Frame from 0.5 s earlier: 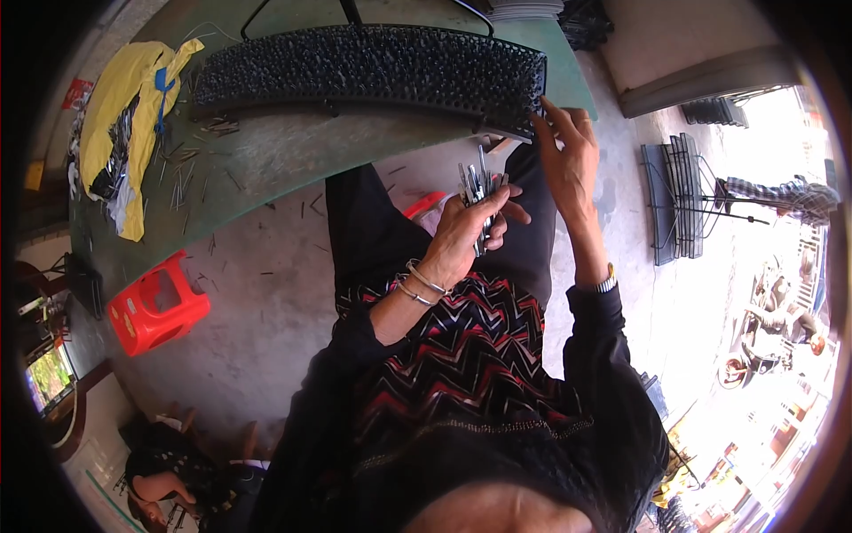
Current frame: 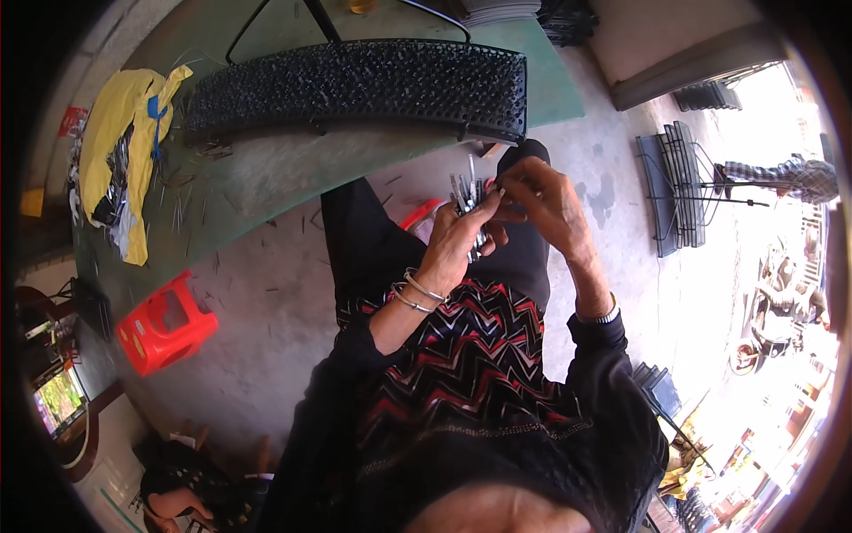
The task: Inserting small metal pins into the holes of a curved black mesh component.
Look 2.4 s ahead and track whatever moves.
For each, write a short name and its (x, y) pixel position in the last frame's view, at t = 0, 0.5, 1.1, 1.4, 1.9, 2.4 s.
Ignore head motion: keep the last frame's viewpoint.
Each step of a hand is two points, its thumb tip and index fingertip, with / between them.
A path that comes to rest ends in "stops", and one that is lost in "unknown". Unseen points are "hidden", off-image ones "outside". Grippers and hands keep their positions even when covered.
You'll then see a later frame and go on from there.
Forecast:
single small metal pin: hidden hidden (503, 185) (545, 140) (529, 116) (520, 109)
left hand: (496, 188)/(505, 202) (502, 186)/(507, 193) (499, 190)/(505, 197) (480, 185)/(489, 193) (487, 194)/(499, 207) (504, 204)/(507, 220)
right hand: (511, 184)/(508, 181) (517, 169)/(513, 164) (514, 173)/(514, 175) (543, 143)/(545, 141) (537, 112)/(542, 109) (526, 115)/(526, 108)

